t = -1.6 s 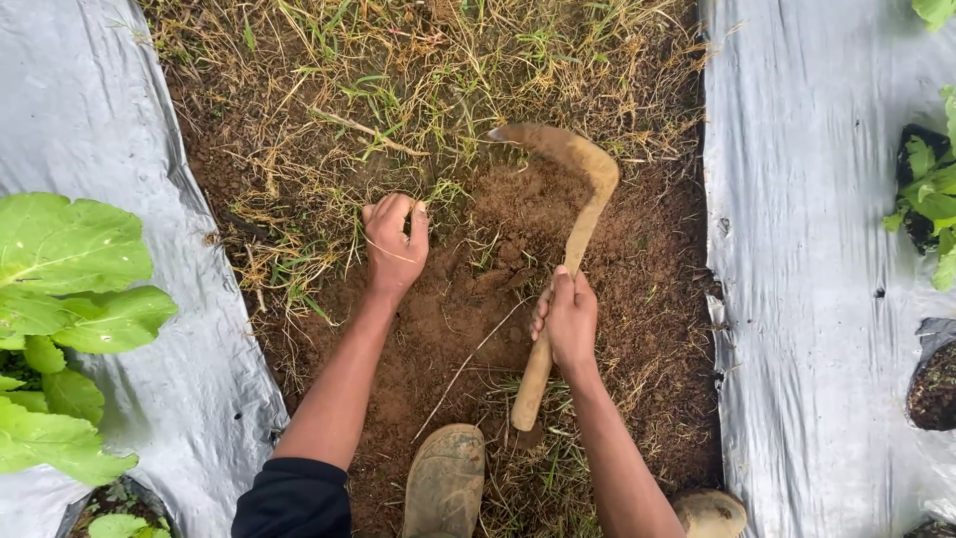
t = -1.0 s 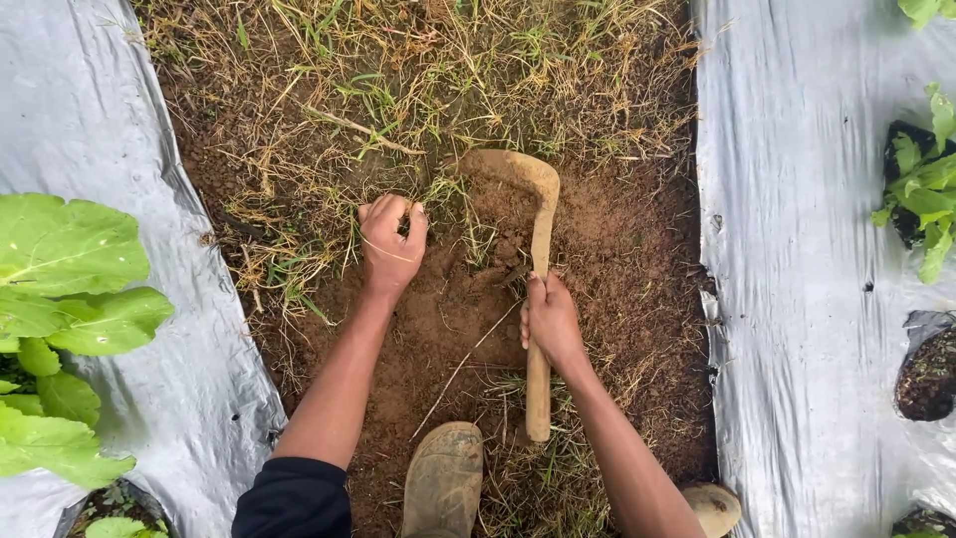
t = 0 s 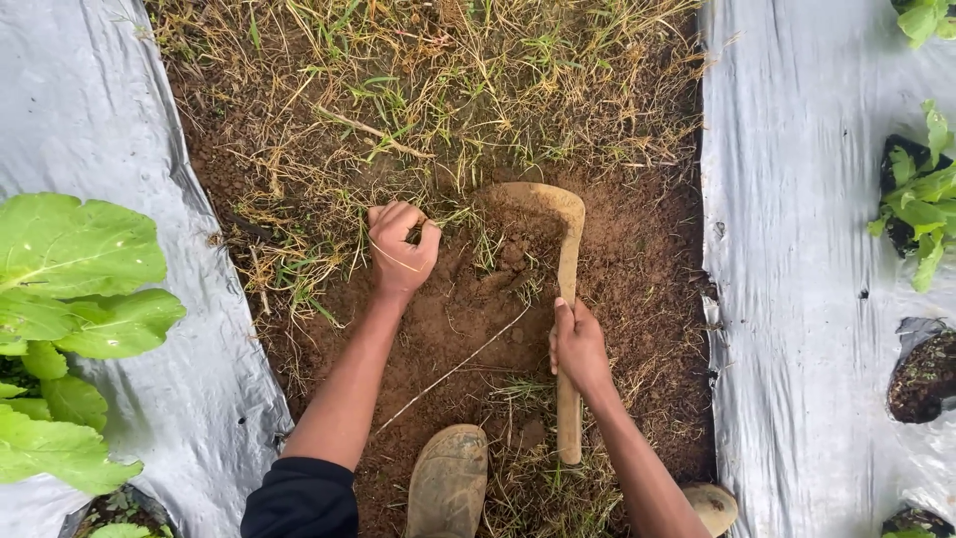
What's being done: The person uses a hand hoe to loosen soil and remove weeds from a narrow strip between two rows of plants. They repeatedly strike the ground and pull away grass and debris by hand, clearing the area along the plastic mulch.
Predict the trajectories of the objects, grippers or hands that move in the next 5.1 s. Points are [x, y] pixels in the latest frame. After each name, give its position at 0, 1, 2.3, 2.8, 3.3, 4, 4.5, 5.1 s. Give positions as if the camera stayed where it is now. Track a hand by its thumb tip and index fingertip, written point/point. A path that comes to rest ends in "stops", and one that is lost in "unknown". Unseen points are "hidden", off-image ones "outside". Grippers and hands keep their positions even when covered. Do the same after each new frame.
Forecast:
hand hoe with curved blade and wooden handle: [568, 278] [570, 295] [578, 210] [636, 183] [615, 198] [607, 199] [588, 213] [577, 218]
left hand: [427, 222]/[423, 236] [454, 196]/[448, 190] [475, 179]/[483, 197] [483, 183]/[476, 181] [464, 200]/[471, 219] [464, 217]/[470, 234] [489, 219]/[484, 221] [447, 245]/[408, 223]
right hand: [562, 305]/[551, 323] [576, 328]/[576, 342] [577, 249]/[566, 261] [618, 218]/[604, 230] [601, 240]/[588, 250] [604, 231]/[592, 244] [589, 242]/[577, 255] [580, 243]/[568, 255]

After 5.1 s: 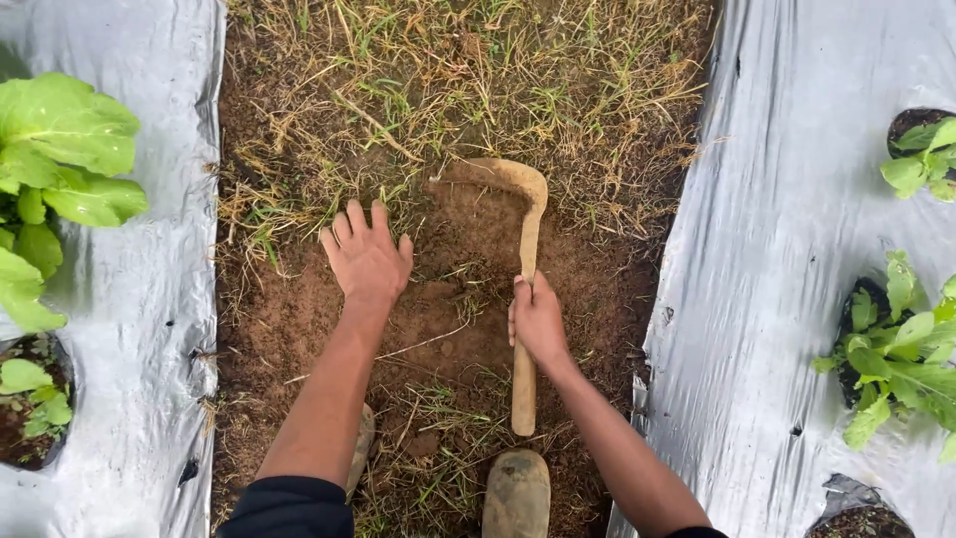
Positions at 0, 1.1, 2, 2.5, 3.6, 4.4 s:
hand hoe with curved blade and wooden handle: [529, 257] [521, 254] [504, 249] [516, 273] [493, 255] [522, 252]
left hand: [401, 240]/[377, 210] [355, 238]/[330, 196] [368, 247]/[342, 226] [337, 230]/[339, 226] stops
right hand: [523, 280]/[511, 290] [515, 277]/[509, 288] [500, 276]/[497, 282] [512, 298]/[510, 309] [492, 279]/[494, 282] [518, 281]/[517, 284]

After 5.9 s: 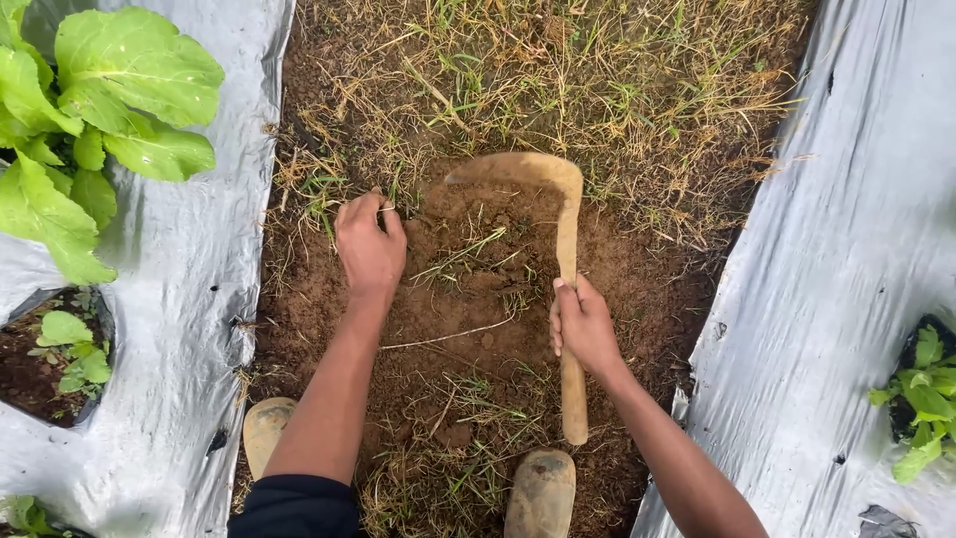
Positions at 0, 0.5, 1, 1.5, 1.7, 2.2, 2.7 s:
hand hoe with curved blade and wooden handle: [568, 257] [591, 281] [561, 287] [530, 225] [533, 237] [519, 213] [509, 197]
left hand: [385, 208]/[387, 202] [383, 207]/[386, 202] [382, 205]/[386, 200] [413, 201]/[406, 191] [416, 172]/[395, 133] [388, 185]/[391, 194] [393, 184]/[389, 212]
right hand: [563, 286]/[552, 297] [584, 310]/[572, 314] [559, 310]/[551, 315] [525, 251]/[517, 257] [527, 265]/[519, 271] [515, 244]/[513, 249] [502, 226]/[497, 235]

